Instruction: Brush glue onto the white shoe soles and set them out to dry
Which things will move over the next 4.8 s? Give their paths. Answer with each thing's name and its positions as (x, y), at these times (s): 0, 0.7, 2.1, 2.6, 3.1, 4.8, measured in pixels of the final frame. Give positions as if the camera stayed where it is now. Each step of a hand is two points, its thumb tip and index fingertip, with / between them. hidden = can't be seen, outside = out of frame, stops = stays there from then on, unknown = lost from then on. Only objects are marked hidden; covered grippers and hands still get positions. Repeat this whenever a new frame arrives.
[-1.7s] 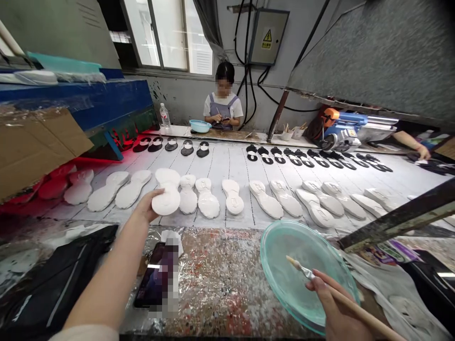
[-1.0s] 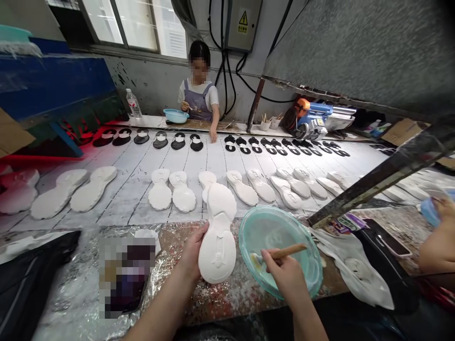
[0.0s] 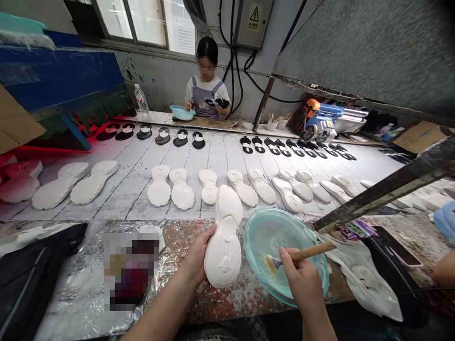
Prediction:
wooden-handled glue brush: (299, 255) (300, 262) (291, 306) (281, 298) (215, 301) (281, 256)
white shoe sole: (224, 237) (224, 235) (214, 225) (209, 217) (209, 221) (209, 248)
left hand: (218, 225)/(232, 225) (218, 223)/(231, 224) (208, 216)/(220, 210) (210, 236)/(205, 228) (198, 212)/(213, 206) (200, 223)/(227, 235)
right hand: (282, 249)/(280, 260) (283, 254)/(276, 263) (264, 281)/(261, 277) (237, 273)/(233, 264) (231, 305)/(223, 294) (267, 254)/(271, 267)

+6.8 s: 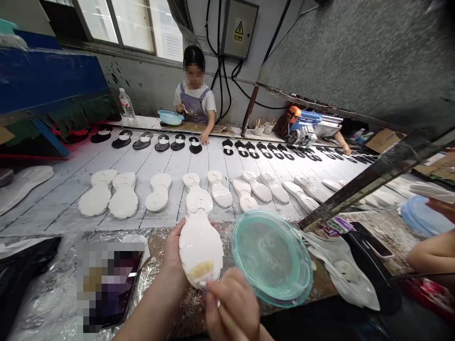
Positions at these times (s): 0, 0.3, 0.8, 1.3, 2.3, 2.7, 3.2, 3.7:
wooden-handled glue brush: (215, 296) (212, 306) (257, 297) (264, 266) (265, 298) (266, 319) (275, 306) (273, 295)
white shoe sole: (200, 237) (196, 235) (199, 249) (207, 261) (191, 238) (191, 248) (191, 261) (202, 264)
left hand: (192, 220)/(213, 223) (189, 217)/(208, 218) (198, 220)/(217, 230) (209, 234)/(212, 240) (197, 218)/(209, 219) (202, 221)/(218, 226) (209, 223)/(223, 241) (217, 234)/(220, 222)
right hand: (215, 303)/(209, 299) (215, 293)/(220, 279) (230, 276)/(229, 284) (243, 246)/(236, 254) unknown

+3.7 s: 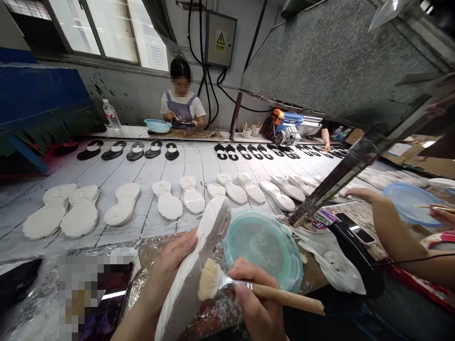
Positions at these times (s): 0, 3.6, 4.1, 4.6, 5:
wooden-handled glue brush: (260, 291) hidden (298, 281) (265, 263) (270, 264)
white shoe sole: (193, 270) (89, 214) stops
white shoe sole: (122, 206) (84, 211) (59, 202) (175, 235) (191, 246)
left hand: (204, 238)/(208, 226) (78, 202)/(78, 207) (69, 199)/(61, 204) (172, 247)/(180, 234) (189, 242)/(202, 242)

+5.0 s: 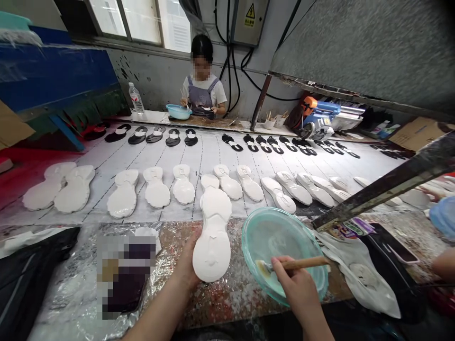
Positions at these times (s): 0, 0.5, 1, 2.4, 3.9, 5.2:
wooden-handled glue brush: (291, 264) (287, 292) (288, 263) (203, 295) (284, 254) (255, 291)
white shoe sole: (213, 235) (217, 231) (217, 234) (196, 215) (203, 253) (211, 229)
left hand: (207, 229)/(220, 231) (211, 224)/(225, 227) (213, 227)/(222, 227) (184, 214)/(201, 210) (197, 227)/(212, 228) (202, 212)/(218, 210)
right hand: (273, 257)/(272, 268) (262, 280)/(260, 273) (262, 254)/(258, 252) (208, 292)/(212, 277) (268, 250)/(274, 266) (227, 284)/(221, 280)

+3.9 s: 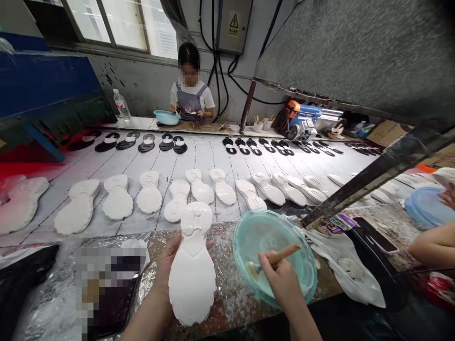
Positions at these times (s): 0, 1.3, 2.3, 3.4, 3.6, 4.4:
wooden-handled glue brush: (274, 258) (244, 300) (269, 258) (216, 304) (242, 317) (284, 308)
white shoe sole: (193, 263) (201, 237) (202, 250) (191, 230) (189, 236) (193, 260)
left hand: (186, 237)/(202, 236) (191, 220)/(208, 217) (201, 224)/(213, 221) (185, 212)/(204, 210) (189, 210)/(211, 213) (207, 220)/(226, 235)
right hand: (259, 254)/(266, 271) (215, 295)/(209, 292) (242, 262)/(234, 270) (226, 331)/(218, 309) (212, 323)/(214, 289) (279, 310)/(265, 295)

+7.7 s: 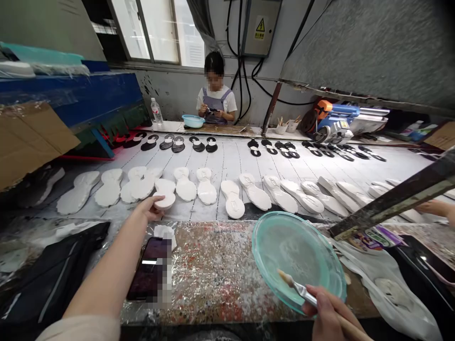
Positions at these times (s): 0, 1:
wooden-handled glue brush: (323, 308) (295, 292)
right hand: (315, 294)/(308, 291) (282, 277)/(270, 279)

